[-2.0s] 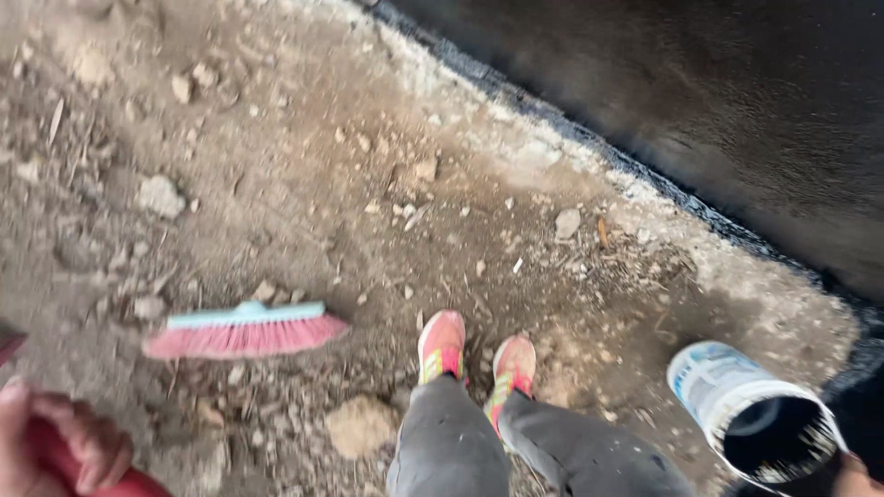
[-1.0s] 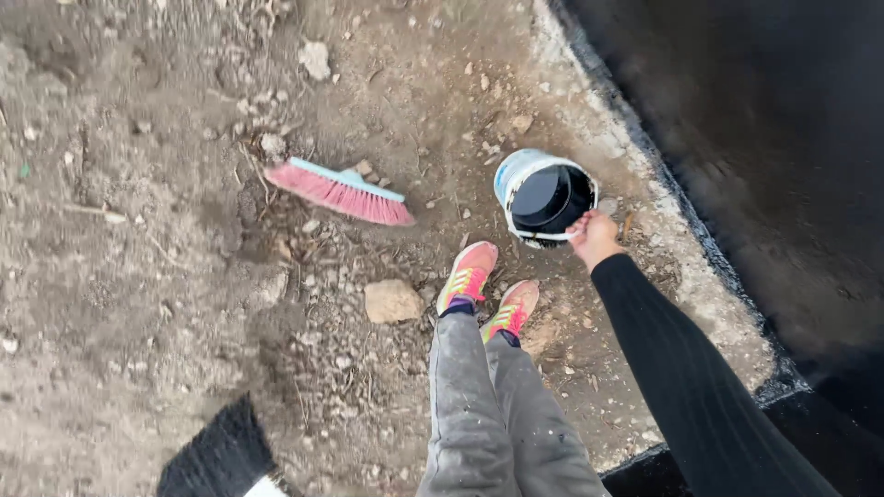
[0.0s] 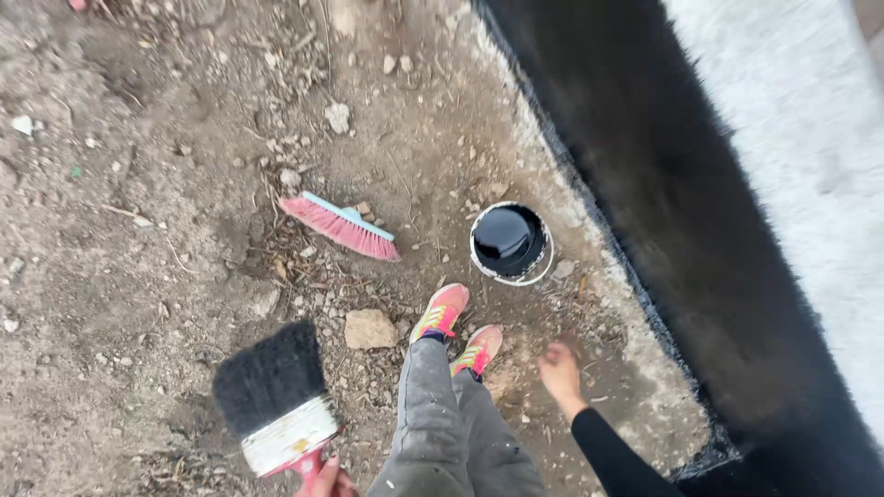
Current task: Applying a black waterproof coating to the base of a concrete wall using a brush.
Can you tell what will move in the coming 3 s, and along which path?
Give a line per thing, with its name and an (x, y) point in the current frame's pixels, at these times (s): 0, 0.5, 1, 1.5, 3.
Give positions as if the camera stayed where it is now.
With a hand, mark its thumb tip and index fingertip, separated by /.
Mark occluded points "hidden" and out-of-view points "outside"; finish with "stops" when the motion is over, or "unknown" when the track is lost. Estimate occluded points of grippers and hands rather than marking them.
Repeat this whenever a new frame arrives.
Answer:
wide paintbrush with red handle: (287, 431) (256, 383) (322, 328) (597, 155) (574, 301)
left hand: (335, 457)/(342, 480) (318, 432)/(343, 426) (387, 426)/(401, 373) (231, 269)/(252, 207) outside
right hand: (539, 349)/(551, 340) (433, 440)/(426, 428) outside/(323, 462) (603, 257)/(614, 232) (538, 320)/(531, 333)

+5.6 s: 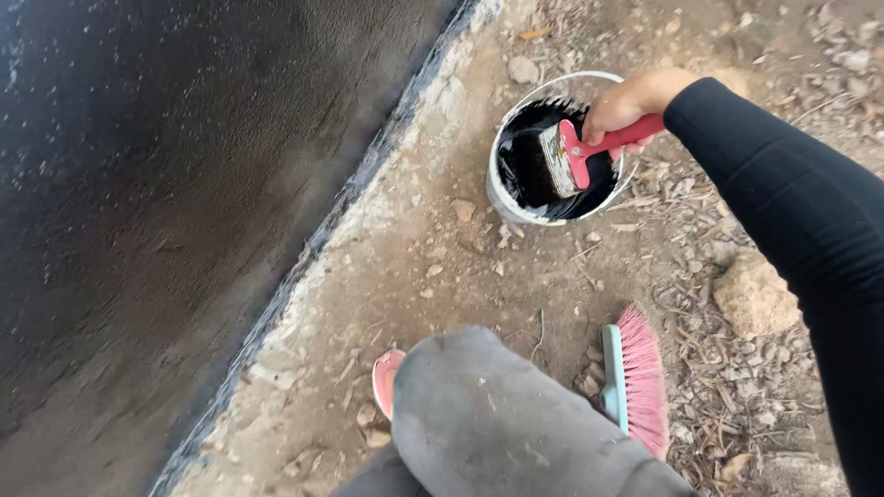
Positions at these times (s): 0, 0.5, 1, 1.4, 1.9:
wide paintbrush with red handle: (566, 156) (558, 165) (557, 147) (554, 167) (615, 200)
right hand: (592, 138)/(587, 148) (601, 165)/(583, 154) (597, 171)/(575, 154) (597, 187)/(574, 170) (650, 234)/(638, 211)

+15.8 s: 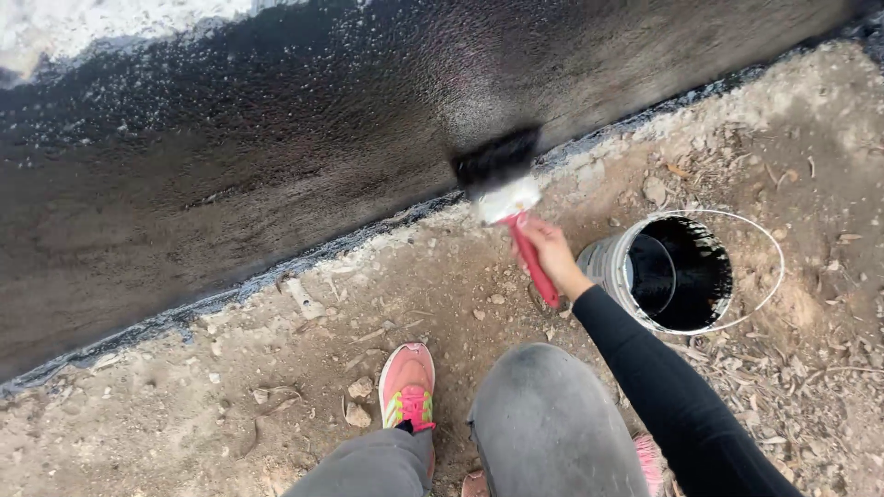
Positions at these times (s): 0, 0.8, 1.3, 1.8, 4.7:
wide paintbrush with red handle: (508, 200) (533, 172) outside (758, 312) (668, 332)
right hand: (529, 221)/(517, 228) (555, 183)/(545, 201) outside/(881, 223) (794, 322)/(801, 326) (694, 356)/(679, 354)

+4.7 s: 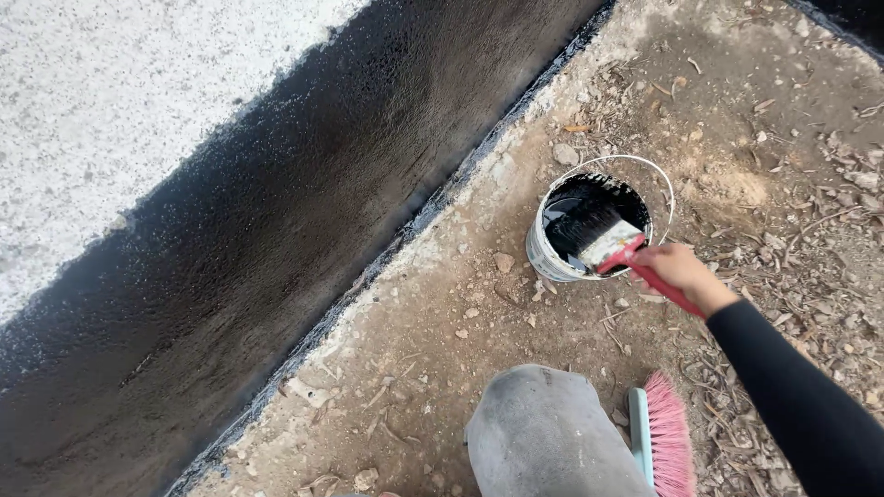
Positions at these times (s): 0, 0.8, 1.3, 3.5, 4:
wide paintbrush with red handle: (610, 246) (597, 212) (641, 239) (349, 184) (386, 245)
right hand: (639, 255)/(630, 259) (630, 222)/(623, 207) (667, 275)/(672, 254) (403, 232)/(383, 207) (411, 260)/(405, 254)

